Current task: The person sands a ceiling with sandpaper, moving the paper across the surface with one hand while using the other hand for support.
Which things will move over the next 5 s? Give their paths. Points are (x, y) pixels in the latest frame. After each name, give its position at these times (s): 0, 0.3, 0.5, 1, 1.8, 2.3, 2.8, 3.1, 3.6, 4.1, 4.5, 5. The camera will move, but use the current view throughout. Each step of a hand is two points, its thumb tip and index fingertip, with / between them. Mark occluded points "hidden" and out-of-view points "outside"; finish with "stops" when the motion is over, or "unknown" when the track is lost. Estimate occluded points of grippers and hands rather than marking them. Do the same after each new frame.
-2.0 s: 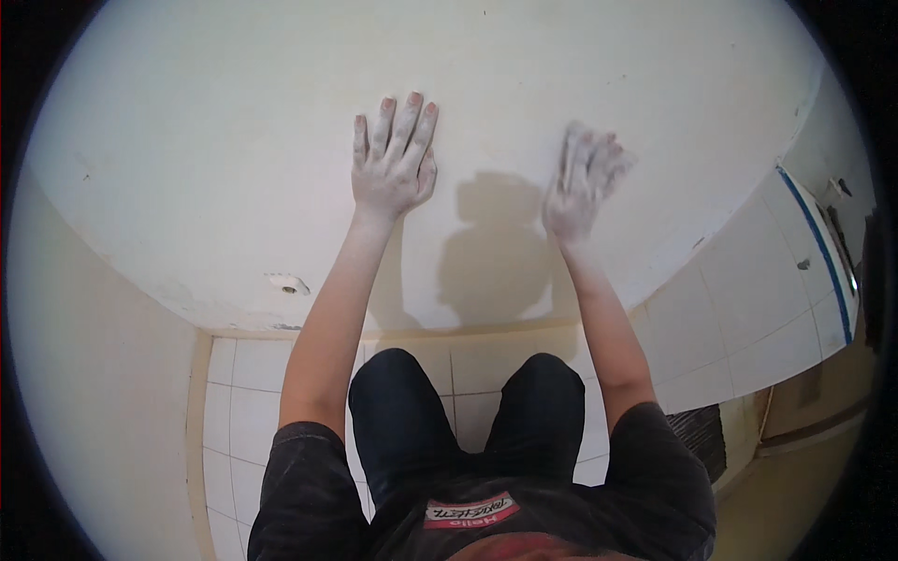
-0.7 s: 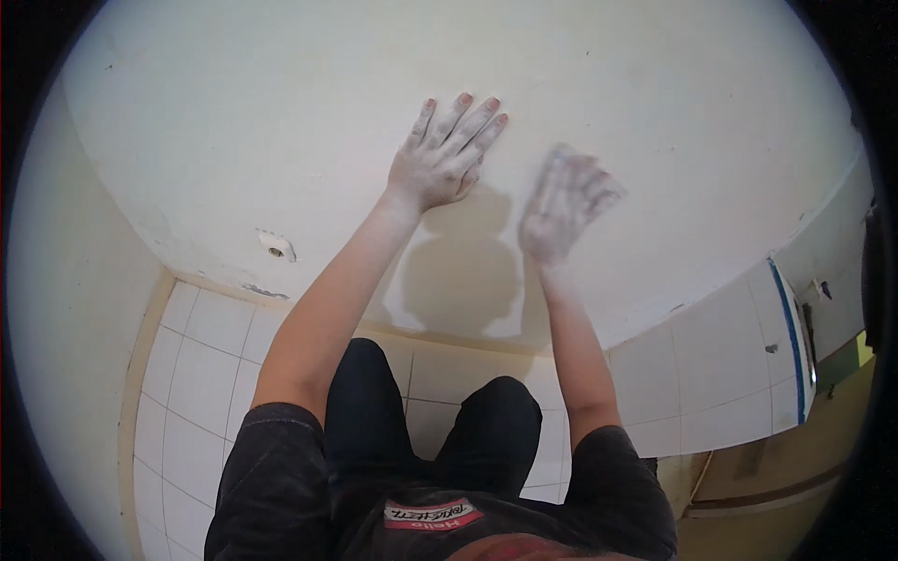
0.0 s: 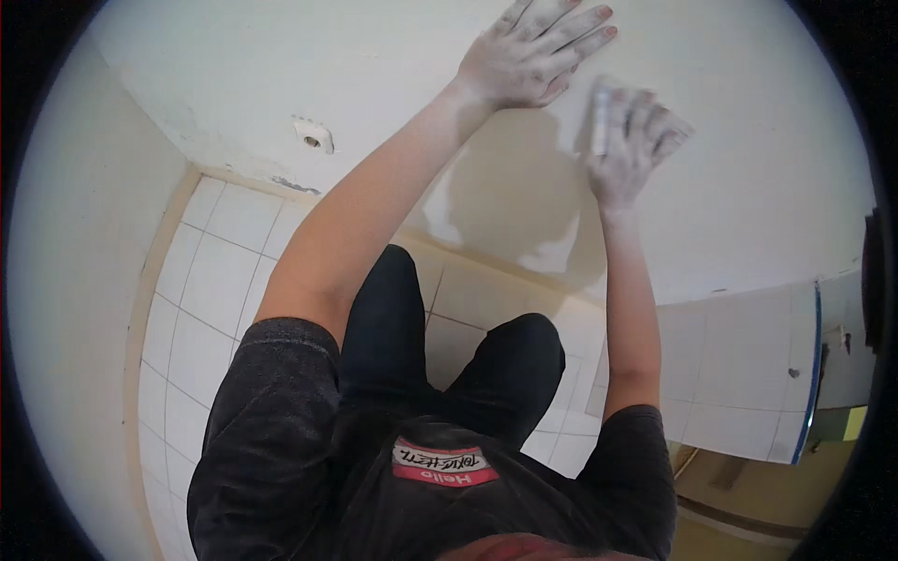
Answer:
folded sandpaper sheet: (637, 119) (687, 170) (699, 121) (719, 159) (636, 119) (693, 119) (587, 183) (535, 187) (565, 30) outside (517, 77) (516, 108)
left hand: (569, 66)/(613, 29) (564, 70)/(610, 35) (559, 72)/(606, 37) (559, 66)/(600, 39) (548, 72)/(589, 41) (546, 74)/(584, 44) (519, 108)/(550, 77) (522, 180)/(532, 159) (551, 48)/(600, 31) (531, 20)/outside (506, 92)/(554, 78) (497, 121)/(553, 118)
right hand: (608, 128)/(627, 96) (654, 159)/(675, 134) (659, 122)/(683, 92) (676, 149)/(701, 122) (609, 128)/(623, 91) (651, 112)/(679, 82) (559, 204)/(567, 171) (559, 186)/(551, 171) (621, 113)/(649, 82) (597, 121)/(623, 89) stops

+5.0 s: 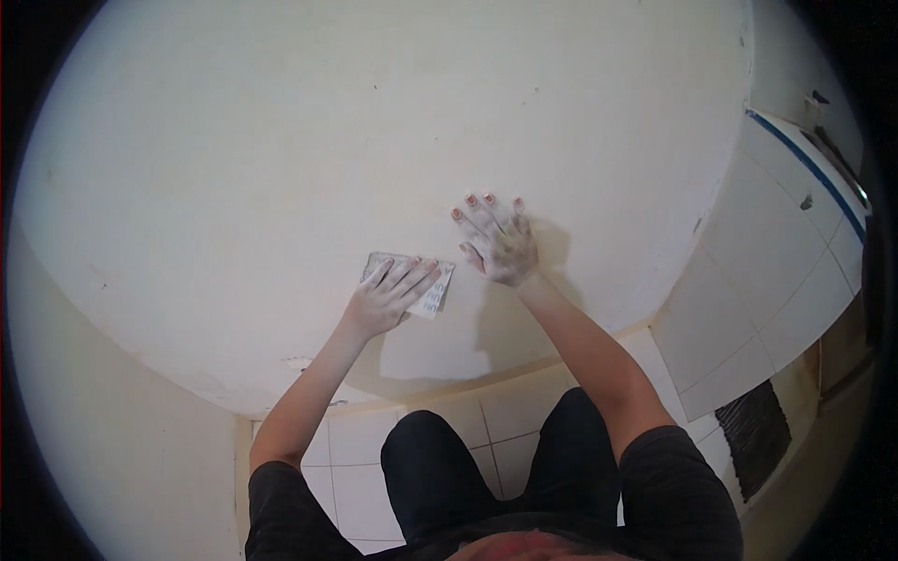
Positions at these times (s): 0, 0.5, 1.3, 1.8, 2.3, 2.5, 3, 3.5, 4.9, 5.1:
folded sandpaper sheet: (407, 283) (392, 275) (379, 277) (399, 278) (401, 263) (359, 210) (314, 214) (404, 312) (524, 216) (502, 224)
left hand: (406, 300)/(433, 269) (387, 286)/(398, 255) (378, 293)/(392, 262) (393, 292)/(402, 258) (399, 282)/(419, 249) (371, 230)/(375, 189) (328, 235)/(328, 196) (403, 329)/(414, 300) (431, 248)/(381, 216) (425, 250)/(372, 220)
right hand: (466, 244)/(455, 211) (467, 243)/(456, 212) (470, 243)/(460, 213) (470, 241)/(461, 210) (471, 242)/(462, 212) (473, 242)/(464, 213) (474, 242)/(464, 214) (475, 243)/(463, 216) (517, 233)/(508, 201) (479, 248)/(481, 213)

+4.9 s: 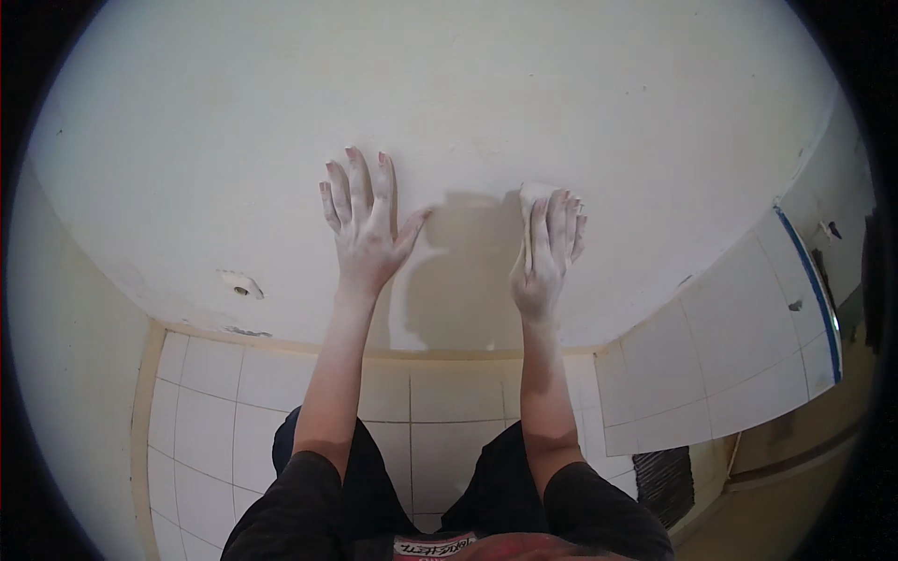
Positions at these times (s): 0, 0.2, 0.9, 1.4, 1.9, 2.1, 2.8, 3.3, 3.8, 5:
folded sandpaper sheet: (551, 219) (515, 216) (530, 208) (556, 218) (543, 234) (575, 214) (488, 250) (500, 251) (532, 247) (545, 213)
left hand: (434, 214)/(392, 158) (423, 214)/(378, 159) (418, 219)/(385, 158) (418, 214)/(382, 154) (401, 205)/(373, 153) stops
right hand: (535, 233)/(543, 197) (479, 231)/(497, 196) (499, 225)/(511, 187) (518, 227)/(541, 193) (500, 239)/(522, 208) (539, 225)/(560, 196) (470, 259)/(477, 228) (484, 259)/(491, 230) (511, 251)/(530, 222) (502, 231)/(517, 201)

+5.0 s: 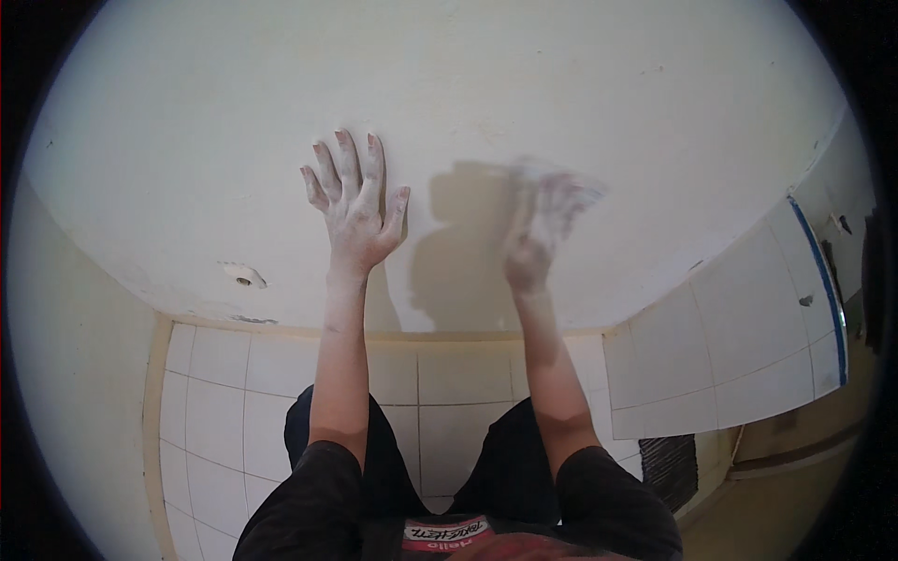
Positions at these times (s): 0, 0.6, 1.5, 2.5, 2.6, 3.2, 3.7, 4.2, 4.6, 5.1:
folded sandpaper sheet: (558, 194) (483, 211) (561, 190) (554, 192) (487, 230) (531, 227) (605, 228) (534, 207) (603, 210) (611, 204)
right hand: (513, 212)/(529, 180) (473, 235)/(482, 199) (509, 209)/(539, 177) (521, 216)/(545, 187) (469, 241)/(478, 207) (514, 237)/(523, 208) (588, 230)/(615, 207) (489, 225)/(494, 190) (562, 208)/(584, 179) (571, 205)/(596, 178)

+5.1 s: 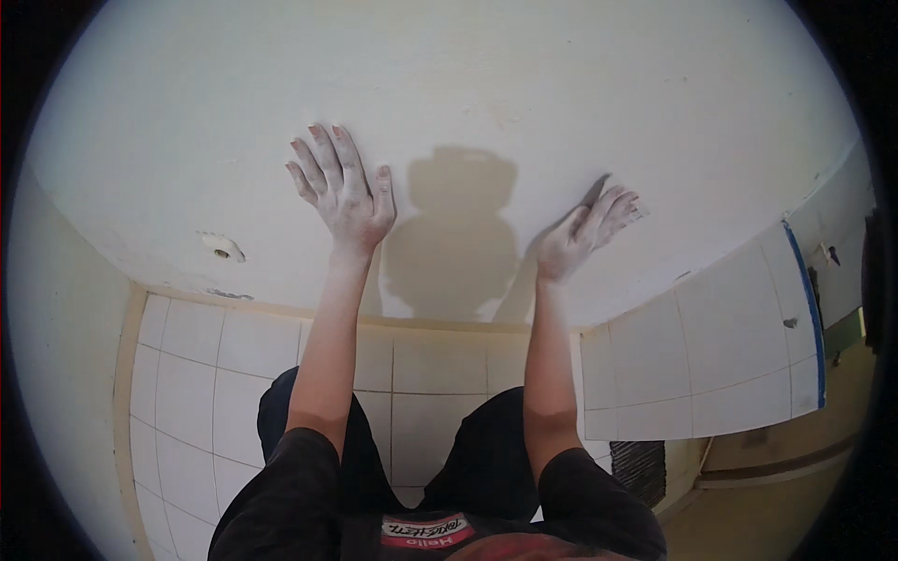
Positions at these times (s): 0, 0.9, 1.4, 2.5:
folded sandpaper sheet: (612, 206) (464, 205) (475, 204) (537, 204)
right hand: (571, 203)/(599, 178) (450, 228)/(456, 184) (463, 226)/(471, 184) (492, 223)/(510, 185)

